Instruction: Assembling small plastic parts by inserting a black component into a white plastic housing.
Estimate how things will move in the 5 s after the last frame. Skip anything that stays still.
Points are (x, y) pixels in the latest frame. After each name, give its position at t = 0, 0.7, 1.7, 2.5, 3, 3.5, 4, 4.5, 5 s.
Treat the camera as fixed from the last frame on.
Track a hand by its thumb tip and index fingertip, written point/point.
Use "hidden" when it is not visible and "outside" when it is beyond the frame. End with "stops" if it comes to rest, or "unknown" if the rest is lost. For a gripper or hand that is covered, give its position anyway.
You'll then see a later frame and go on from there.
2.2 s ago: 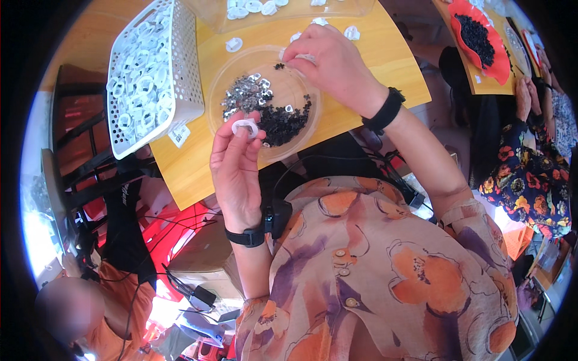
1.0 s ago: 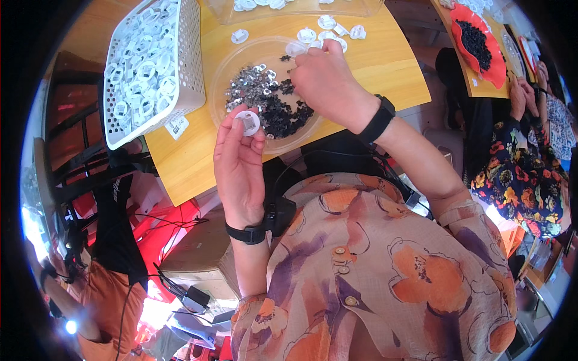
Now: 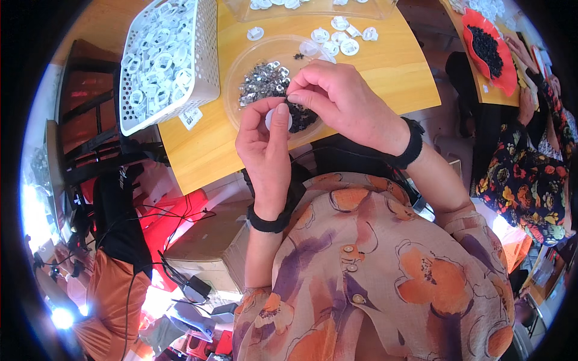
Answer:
white round plastic housing: (276, 120) (277, 130) (273, 132) (280, 104) (278, 106) (278, 106) (278, 105) (279, 102) (274, 103)
small black plastic component: (286, 97) (278, 107) (279, 112) (282, 99) (284, 104) (283, 102) (279, 101) stops
left hand: (281, 105)/(282, 101) (272, 110)/(276, 112) (272, 114)/(274, 116) (269, 104)/(275, 84) (268, 110)/(271, 94) (270, 113)/(271, 96) (270, 108)/(272, 91) (260, 108)/(267, 88) (267, 110)/(266, 90)
right hand: (297, 93)/(299, 91) (297, 108)/(298, 106) (296, 110)/(292, 106) (294, 98)/(298, 95) (293, 104)/(297, 100) (294, 103)/(294, 101) (291, 105)/(286, 104) (292, 99)/(292, 92) (291, 108)/(295, 104)

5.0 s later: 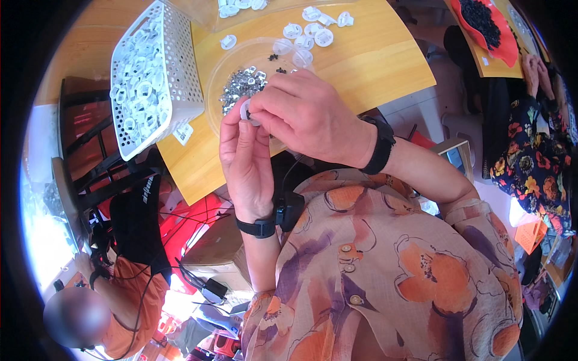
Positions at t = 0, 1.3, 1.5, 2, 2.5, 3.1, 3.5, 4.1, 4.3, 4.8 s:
white round plastic housing: (249, 113) (270, 188) (273, 188) (276, 177) hidden hidden hidden hidden hidden hidden
white round plastic housing: (323, 37) (323, 37) (323, 37) (323, 37) (323, 37) (323, 37) (318, 44) (272, 155) (266, 148) (250, 138)
small black plastic component: (248, 114) (265, 188) (267, 188) (271, 178) hidden hidden hidden hidden hidden hidden
left hand: (242, 122)/(240, 101) (254, 194)/(254, 166) (255, 199)/(258, 165) (254, 193)/(252, 164) (256, 180)/(257, 165) (270, 162)/(271, 149) (276, 163)/(273, 146) (270, 161)/(266, 139) (265, 154)/(261, 130) (242, 146)/(245, 123)
right hand: (261, 117)/(265, 113) (277, 192)/(274, 180) (282, 192)/(269, 175) (276, 179)/(271, 169) (231, 78)/(234, 79) (336, 33)/(338, 24) (325, 40)/(324, 40) (278, 147)/(277, 147) (271, 142)/(272, 140) (294, 66)/(296, 63)

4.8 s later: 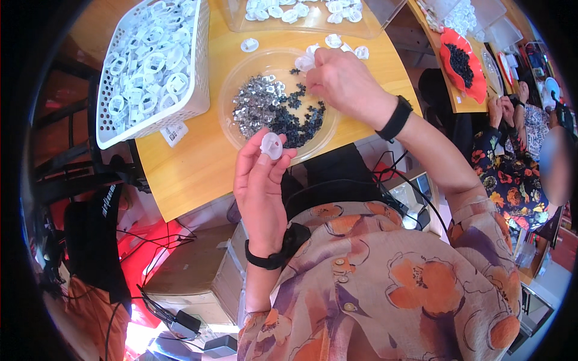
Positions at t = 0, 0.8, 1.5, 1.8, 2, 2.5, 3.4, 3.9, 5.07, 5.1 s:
white round plastic housing: (272, 145) (287, 146) (284, 138) (286, 137) (279, 136) (285, 137) (286, 120) (282, 122) (283, 146) (284, 145)
small metal clip: hidden (311, 82) (297, 107) (292, 108) (286, 109) (289, 108) (288, 115) hidden hidden hidden
left hand: (261, 153)/(262, 131) (272, 138)/(284, 131) (287, 120)/(293, 118) (289, 119)/(293, 118) (281, 122)/(284, 121) (266, 126)/(281, 117) (281, 128)/(269, 104) (283, 132)/(267, 106) (267, 129)/(275, 119) (265, 129)/(275, 118)
right hand: (314, 85)/(315, 83) (314, 77)/(318, 80) (308, 107)/(308, 107) (303, 110)/(301, 110) (306, 99)/(301, 98) (301, 111)/(306, 110) (300, 118)/(305, 114) (296, 126)/(300, 122) (294, 135)/(297, 130) (293, 131)/(298, 129)

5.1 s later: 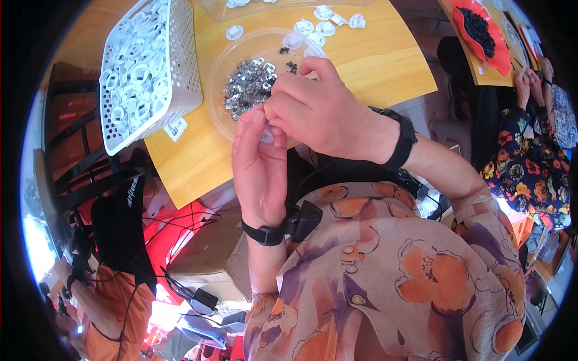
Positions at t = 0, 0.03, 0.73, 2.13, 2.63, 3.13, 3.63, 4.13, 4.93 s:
white round plastic housing: (266, 134) (268, 134) (271, 113) (260, 115) (260, 131) (262, 168) (278, 207) (289, 197) (294, 172)
small metal clip: hidden hidden (272, 111) (262, 116) (262, 132) (264, 170) (281, 208) (292, 198) (294, 172)
left hand: (251, 118)/(260, 107) (250, 119)/(261, 106) (262, 123)/(260, 97) (251, 124)/(246, 101) (248, 132)/(244, 111) (253, 168)/(254, 144) (270, 205)/(266, 179) (278, 201)/(277, 176) (282, 185)/(278, 154)
right hand: (280, 121)/(281, 116) (279, 118)/(282, 116) (284, 114)/(286, 108) (276, 107)/(273, 102) (275, 126)/(270, 121) (278, 170)/(275, 160) (298, 217)/(290, 203) (302, 200)/(295, 188) (311, 76)/(312, 70)

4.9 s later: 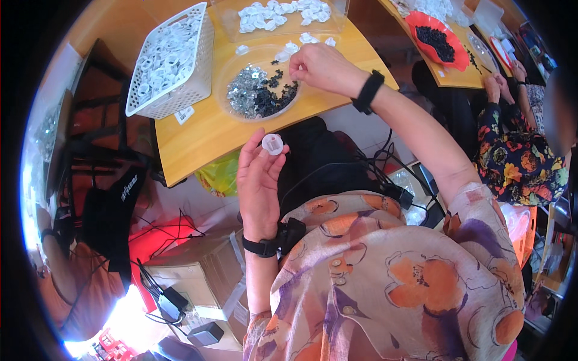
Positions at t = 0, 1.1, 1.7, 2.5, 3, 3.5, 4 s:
white round plastic housing: (273, 144) (273, 131) (273, 140) (274, 128) (269, 128) stops
small metal clip: (273, 144) hidden hidden (275, 130) hidden hidden hidden
left hand: (261, 151)/(261, 131) (262, 123)/(265, 118) (257, 131)/(266, 126) (255, 129)/(267, 110) (261, 134)/(264, 114) (267, 135)/(257, 113) (266, 137)/(260, 117)
right hand: (291, 76)/(292, 73) (271, 112)/(271, 107) (277, 123)/(276, 118) (286, 122)/(285, 115) (284, 126)/(289, 124) (284, 124)/(287, 118) (282, 126)/(284, 120)

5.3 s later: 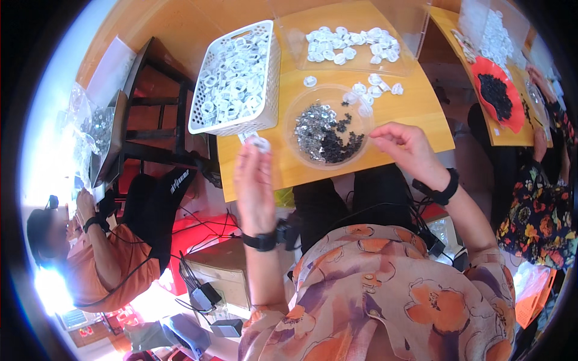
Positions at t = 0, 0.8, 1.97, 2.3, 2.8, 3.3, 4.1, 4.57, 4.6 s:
white round plastic housing: (397, 88) (388, 87) (325, 136) (315, 143) (316, 144) (319, 141) (315, 143) (325, 136) (325, 136)
small metal clip: hidden hidden hidden hidden hidden (319, 122) (319, 134) (323, 127) (323, 127)
left hand: (249, 149)/(251, 139) (282, 157)/(285, 149) (321, 144)/(327, 132) (307, 148)/(312, 137) (309, 148)/(314, 137) (310, 143)/(315, 132) (314, 139)/(316, 138) (324, 143)/(319, 127) (325, 143)/(320, 127)
right hand: (377, 143)/(373, 138) (393, 89)/(395, 80) (337, 145)/(332, 136) (346, 107)/(349, 105) (337, 114)/(335, 114) (324, 122)/(323, 121) (326, 133)/(329, 131) (332, 128)/(337, 128) (332, 128)/(338, 128)

